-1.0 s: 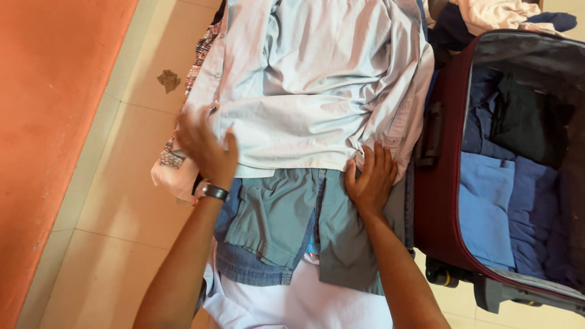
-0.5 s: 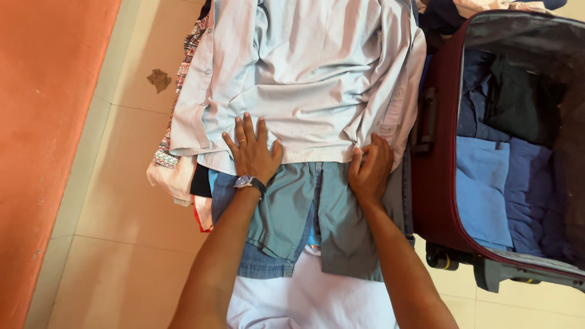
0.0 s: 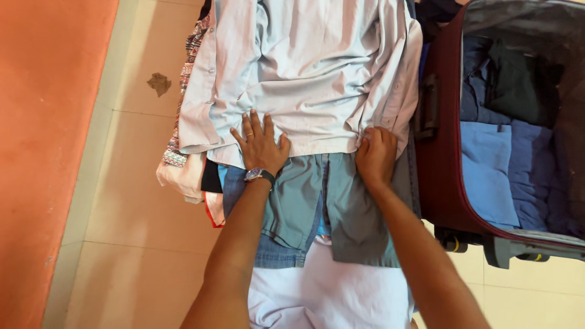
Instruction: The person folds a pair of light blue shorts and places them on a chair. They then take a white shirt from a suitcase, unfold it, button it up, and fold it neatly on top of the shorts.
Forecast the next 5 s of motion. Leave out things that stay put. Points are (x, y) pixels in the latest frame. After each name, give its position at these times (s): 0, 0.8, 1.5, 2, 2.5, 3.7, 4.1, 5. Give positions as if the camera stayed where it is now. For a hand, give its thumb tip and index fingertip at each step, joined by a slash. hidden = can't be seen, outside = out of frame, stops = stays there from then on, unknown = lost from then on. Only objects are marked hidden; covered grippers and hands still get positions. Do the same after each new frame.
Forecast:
left hand: (284, 137)/(266, 115) (285, 139)/(267, 115) (210, 154)/(209, 131) (335, 154)/(329, 126) (326, 153)/(329, 128) (331, 155)/(331, 135) (331, 156)/(332, 133) (338, 152)/(332, 123)
right hand: (367, 139)/(368, 130) (361, 142)/(374, 123) (382, 141)/(387, 131) (382, 148)/(384, 131) (385, 147)/(384, 131) (379, 140)/(384, 140) (349, 79)/(367, 59) (339, 118)/(353, 97)

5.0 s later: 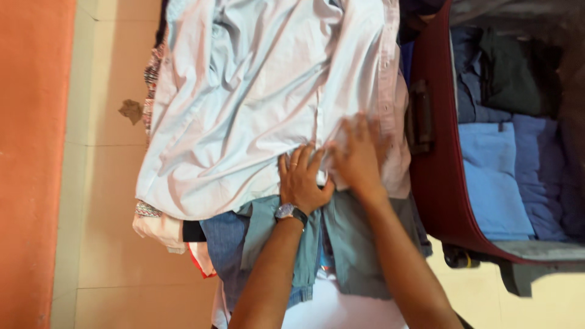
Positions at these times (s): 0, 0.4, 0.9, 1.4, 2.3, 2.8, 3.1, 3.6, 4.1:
white button-up shirt: (282, 93) (281, 97) (282, 96) (279, 91) (282, 94) (279, 98) (273, 108) (273, 111) (277, 95)
left hand: (330, 179)/(319, 148) (323, 182)/(321, 154) (326, 177)/(321, 155) (298, 162)/(273, 136) (338, 185)/(330, 183) (319, 165)/(314, 171) (313, 161)/(308, 166) (312, 160)/(306, 164) (317, 161)/(311, 165)
right hand: (326, 142)/(339, 116) (355, 150)/(372, 129) (357, 151)/(373, 130) (357, 149)/(373, 129) (357, 149)/(373, 130) (355, 151)/(371, 132) (350, 147)/(366, 128) (346, 147)/(365, 126) (351, 150)/(370, 128)

